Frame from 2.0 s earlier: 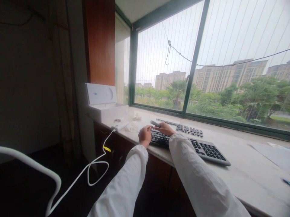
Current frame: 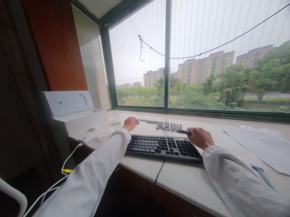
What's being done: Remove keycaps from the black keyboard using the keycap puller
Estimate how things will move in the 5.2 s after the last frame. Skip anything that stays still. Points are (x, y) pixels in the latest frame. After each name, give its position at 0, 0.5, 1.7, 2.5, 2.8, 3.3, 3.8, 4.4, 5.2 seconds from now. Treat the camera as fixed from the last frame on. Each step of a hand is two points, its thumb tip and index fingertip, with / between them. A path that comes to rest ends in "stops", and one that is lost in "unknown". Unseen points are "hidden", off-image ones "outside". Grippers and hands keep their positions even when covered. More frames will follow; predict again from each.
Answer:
dark handheld keycap puller: (184, 132) (182, 133) (182, 133) (183, 133) (183, 133) (187, 129) (207, 127) (145, 113) (140, 120)
small black keycap: (137, 122) (141, 120) (145, 120) (139, 120) stops
left hand: (138, 124)/(138, 123) (142, 121)/(143, 120) (145, 120)/(146, 118) (137, 118)/(139, 118) (126, 122)/(129, 121) (113, 130)/(115, 129) (119, 133)/(123, 133) (123, 134)/(126, 137) (123, 135)/(127, 137)
right hand: (189, 133)/(188, 135) (189, 133)/(187, 134) (190, 135)/(188, 136) (190, 134)/(188, 136) (189, 133)/(188, 136) (186, 130)/(187, 133) (193, 123)/(190, 128) (139, 111)/(139, 119) (133, 117)/(134, 121)

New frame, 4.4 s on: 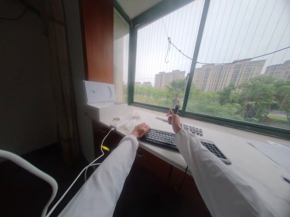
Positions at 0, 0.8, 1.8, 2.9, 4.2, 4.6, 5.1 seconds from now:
dark handheld keycap puller: (175, 111) (167, 117) (162, 117) (154, 119) (149, 122) (160, 116) (156, 119)
left hand: (149, 127)/(151, 130) (150, 128)/(152, 130) (150, 131)/(154, 131) (154, 131)/(153, 131) unknown
right hand: (170, 108)/(169, 116) (161, 113)/(161, 117) (157, 116)/(158, 120) (149, 120)/(152, 125) (144, 123)/(147, 128) (156, 116)/(156, 122) (153, 120)/(153, 124)

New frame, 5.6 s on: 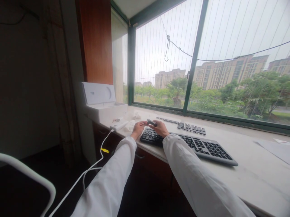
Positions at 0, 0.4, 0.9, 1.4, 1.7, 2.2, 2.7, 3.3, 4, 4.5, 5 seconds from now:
right hand: (149, 126)/(150, 125) (149, 125)/(150, 124) (150, 124)/(151, 124) (151, 122)/(152, 126) (150, 123)/(152, 126) (151, 123)/(153, 127) (150, 123)/(153, 128) (151, 124)/(154, 128) (151, 124)/(153, 128) (151, 124)/(153, 128) (157, 126)/(156, 127)

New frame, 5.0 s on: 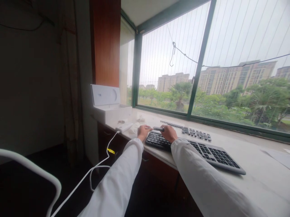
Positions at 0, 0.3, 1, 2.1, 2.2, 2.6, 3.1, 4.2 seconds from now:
dark handheld keycap puller: (159, 129) (187, 128) (243, 149) (234, 149) (234, 149) (235, 150) (235, 150) (239, 145)
small black keycap: (150, 128) (151, 128) (151, 127) (165, 121) (165, 121) (165, 122) (165, 122) (161, 121)
left hand: (153, 129)/(150, 128) (153, 129)/(151, 127) (153, 129)/(153, 127) (166, 124)/(165, 121) (166, 124)/(165, 120) (166, 123)/(166, 120) (166, 123)/(167, 120) (158, 123)/(157, 123)
right hand: (162, 130)/(161, 130) (192, 130)/(189, 129) (246, 150)/(244, 150) (240, 150)/(234, 149) (239, 150)/(234, 150) (240, 150)/(235, 150) (240, 151)/(235, 151) (236, 143)/(235, 148)

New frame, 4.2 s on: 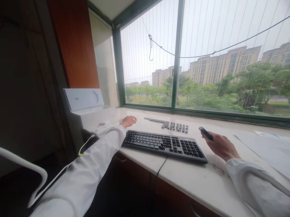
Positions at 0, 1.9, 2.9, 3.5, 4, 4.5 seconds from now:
dark handheld keycap puller: (206, 134) (143, 120) (141, 118) (139, 118) (133, 119) (141, 118)
left hand: (136, 122)/(137, 121) (130, 131)/(133, 133) stops
right hand: (202, 133)/(204, 137) (140, 113)/(140, 119) (135, 116)/(137, 123) (133, 116)/(135, 123) (127, 121)/(131, 125) (135, 117)/(139, 122)

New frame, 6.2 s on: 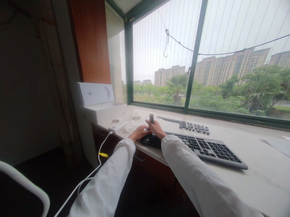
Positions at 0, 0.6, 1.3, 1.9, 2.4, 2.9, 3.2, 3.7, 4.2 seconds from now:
dark handheld keycap puller: (151, 119) (146, 126) (147, 126) (160, 117) (152, 124) (152, 123) (152, 123) (152, 123) (157, 121)
left hand: (152, 132)/(152, 131) (149, 131)/(150, 131) (149, 131)/(150, 131) (149, 127)/(149, 128) (147, 124)/(147, 125) (147, 124)/(147, 125) (148, 126)/(147, 123) (148, 125)/(147, 124) (146, 125)/(145, 125)
right hand: (146, 120)/(150, 126) (143, 126)/(145, 131) (143, 127)/(145, 132) (154, 115)/(156, 123) (148, 126)/(148, 124) (148, 125)/(149, 124) (148, 125)/(149, 124) (150, 124)/(149, 125) (162, 121)/(157, 121)

